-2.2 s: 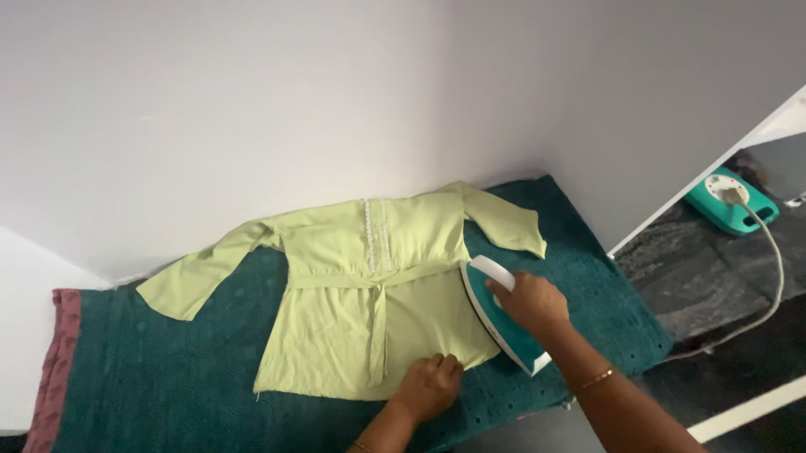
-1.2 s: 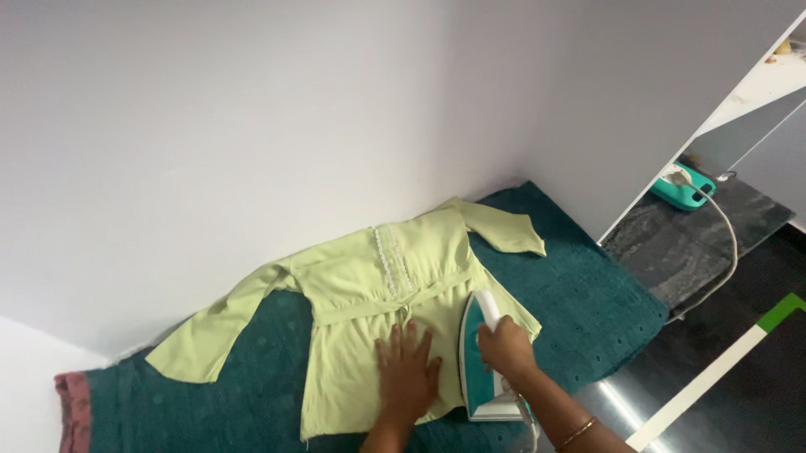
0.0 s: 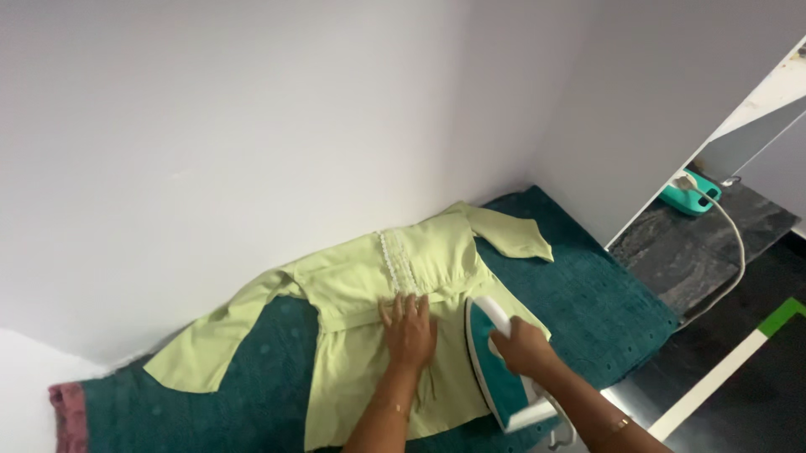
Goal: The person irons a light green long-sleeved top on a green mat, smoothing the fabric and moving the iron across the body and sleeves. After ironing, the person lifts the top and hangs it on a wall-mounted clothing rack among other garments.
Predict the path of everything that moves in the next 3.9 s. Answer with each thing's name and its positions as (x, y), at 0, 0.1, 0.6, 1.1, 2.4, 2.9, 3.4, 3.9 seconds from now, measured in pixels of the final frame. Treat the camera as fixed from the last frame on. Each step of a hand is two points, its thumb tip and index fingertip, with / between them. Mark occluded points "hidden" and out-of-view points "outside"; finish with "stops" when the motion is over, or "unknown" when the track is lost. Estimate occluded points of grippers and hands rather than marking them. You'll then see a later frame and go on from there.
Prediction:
teal and white iron: (506, 364) (504, 346) (498, 348) (518, 330) (490, 335) (446, 388) (517, 337) (464, 383)
left hand: (433, 319)/(423, 297) (426, 305)/(423, 298) (422, 289)/(420, 290) (422, 331)/(426, 316) (380, 357)/(349, 332) (380, 363)/(346, 335) (405, 385)/(374, 354) (362, 298)/(333, 274)
right hand: (493, 333)/(508, 336) (493, 316)/(508, 318) (480, 324)/(489, 324) (508, 306)/(520, 302) (475, 305)/(490, 307) (424, 354)/(442, 351) (497, 310)/(510, 312) (438, 358)/(453, 352)

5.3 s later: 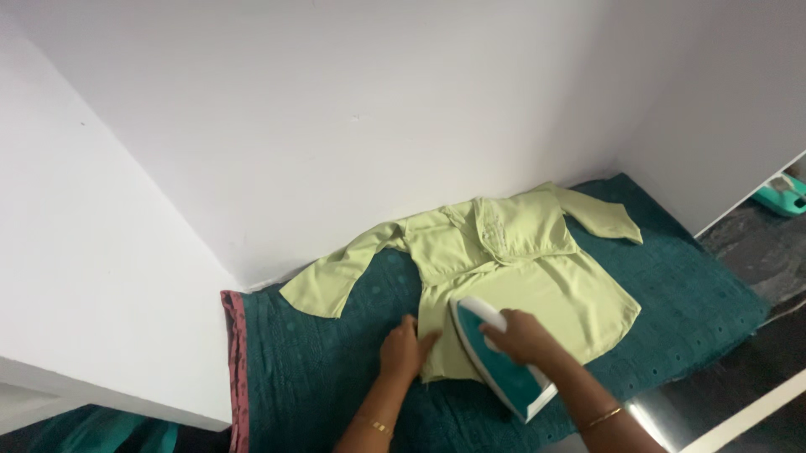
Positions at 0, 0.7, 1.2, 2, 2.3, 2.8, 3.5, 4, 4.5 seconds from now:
teal and white iron: (501, 357) (463, 366) (478, 378) (659, 324) (684, 336) (726, 327) (552, 290) (511, 299) (522, 311)
left hand: (438, 334)/(416, 329) (421, 380)/(415, 382) (449, 339)/(438, 311) (491, 370)/(470, 329) (607, 378)/(602, 331) (602, 352)/(609, 327) (449, 379)/(413, 374) (434, 367)/(414, 384) (425, 278)/(415, 287)
right hand: (486, 326)/(496, 328) (445, 331)/(459, 340) (467, 342)/(483, 345) (657, 291)/(670, 308) (676, 306)/(691, 325) (714, 298)/(728, 313) (532, 279)/(535, 273) (491, 284)/(506, 273) (503, 301)/(520, 292)

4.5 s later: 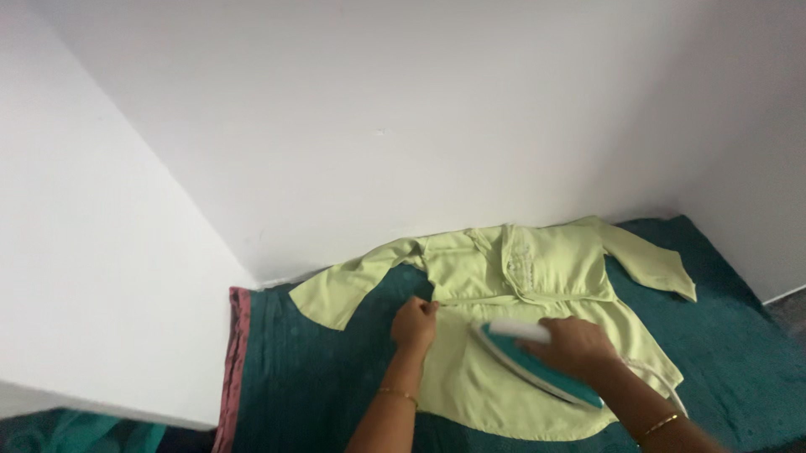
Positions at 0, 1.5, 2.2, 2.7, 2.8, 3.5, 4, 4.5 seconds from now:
teal and white iron: (539, 361) (459, 349) (433, 386) (449, 422) (458, 434) (487, 350) (586, 332) (496, 335)
left hand: (438, 304)/(427, 311) (411, 411)/(390, 400) (342, 368)/(343, 324) (347, 345)/(356, 294) (352, 338)/(366, 291) (458, 365)/(415, 332) (477, 373)/(445, 328) (487, 386)/(433, 329)
right hand: (518, 347)/(539, 338) (437, 345)/(458, 332) (413, 368)/(436, 363) (426, 406)/(448, 403) (444, 431)/(468, 425) (467, 334)/(484, 325) (572, 318)/(591, 314) (475, 328)/(495, 318)

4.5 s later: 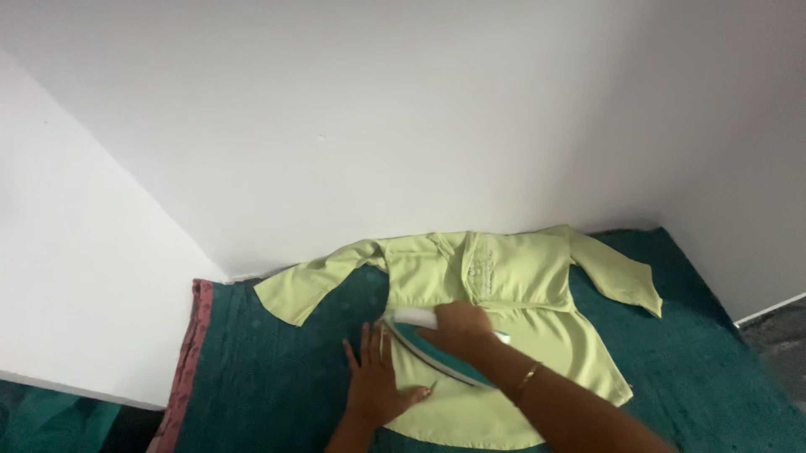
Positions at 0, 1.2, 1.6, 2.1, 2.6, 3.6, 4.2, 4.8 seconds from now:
teal and white iron: (443, 344) (673, 354) (707, 356) stops
left hand: (427, 394)/(381, 333) (531, 374)/(481, 320) (404, 337)/(384, 316) (389, 366)/(361, 351) (406, 325)/(412, 314) (478, 385)/(473, 368) (498, 383)/(483, 385) (466, 390)/(462, 386)
right hand: (417, 336)/(442, 327) (662, 336)/(683, 332) (623, 367)/(622, 357) (619, 383)/(628, 360) (460, 300)/(470, 284) (495, 362)/(505, 360) (529, 372)/(529, 363) (535, 381)/(533, 371)

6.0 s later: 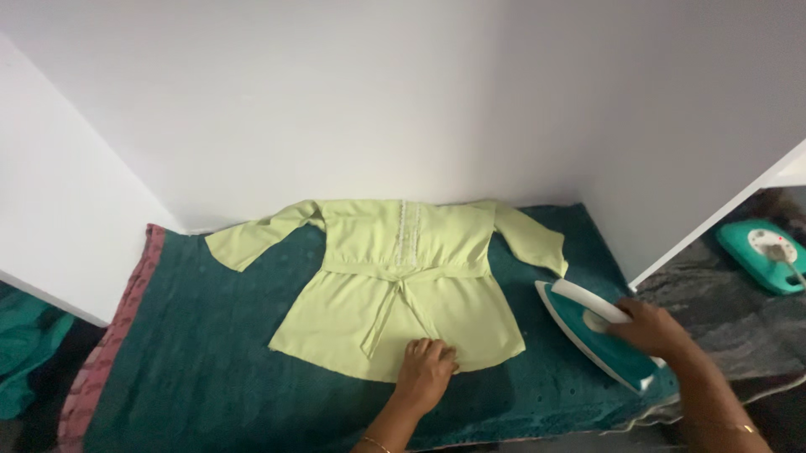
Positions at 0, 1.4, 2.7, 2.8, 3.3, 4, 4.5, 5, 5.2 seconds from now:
teal and white iron: (598, 332) (450, 339) (462, 357) (454, 340) (414, 326) (379, 359) (378, 341) (477, 393) (526, 353)
left hand: (457, 370)/(453, 352) (395, 303)/(397, 280) (390, 339)/(385, 303) (378, 355)/(375, 328) (352, 351)/(358, 347) (318, 316)/(326, 311) (327, 317)/(335, 311) (393, 321)/(396, 314) (418, 330)/(408, 314)
right hand: (606, 327)/(613, 316) (443, 316)/(468, 309) (453, 327)/(479, 332) (448, 316)/(475, 320) (411, 296)/(424, 310) (374, 324)/(387, 336) (377, 305)/(387, 318) (477, 350)/(482, 370) (526, 316)/(533, 349)

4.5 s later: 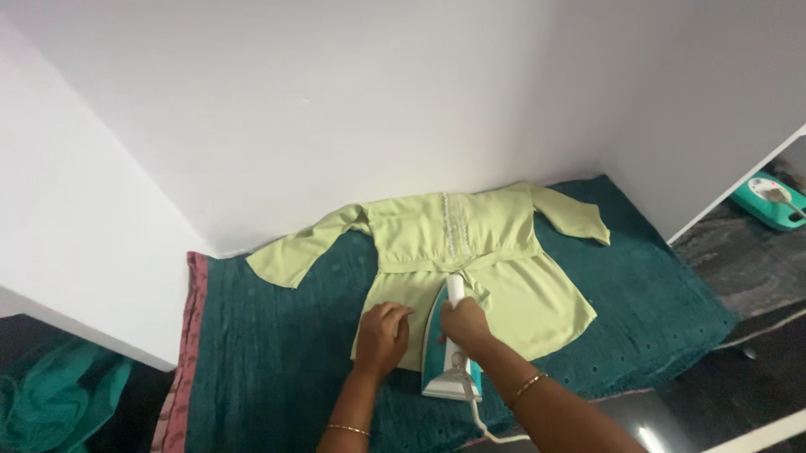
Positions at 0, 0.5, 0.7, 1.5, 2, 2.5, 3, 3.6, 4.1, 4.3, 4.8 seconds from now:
teal and white iron: (452, 338) (569, 371) (606, 324) (528, 254) (512, 248) (514, 246) (535, 248) (414, 275) (437, 280) (448, 283) (617, 238)
left hand: (405, 323)/(410, 316) (468, 316)/(466, 309) (487, 322)/(472, 307) (498, 293)/(455, 267) (507, 292)/(453, 265) (502, 292)/(449, 265) (384, 278)/(363, 275) (362, 264)/(361, 255) (389, 284)/(370, 257) (389, 287)/(372, 259) (355, 252)/(355, 248)
right hand: (446, 303)/(454, 315) (563, 329)/(565, 348) (602, 290)/(610, 320) (512, 245)/(518, 237) (506, 254)/(506, 237) (500, 248)/(505, 234) (513, 246)/(526, 235) (398, 275)/(417, 261) (421, 277)/(443, 266) (433, 279)/(455, 268) (622, 238)/(638, 244)

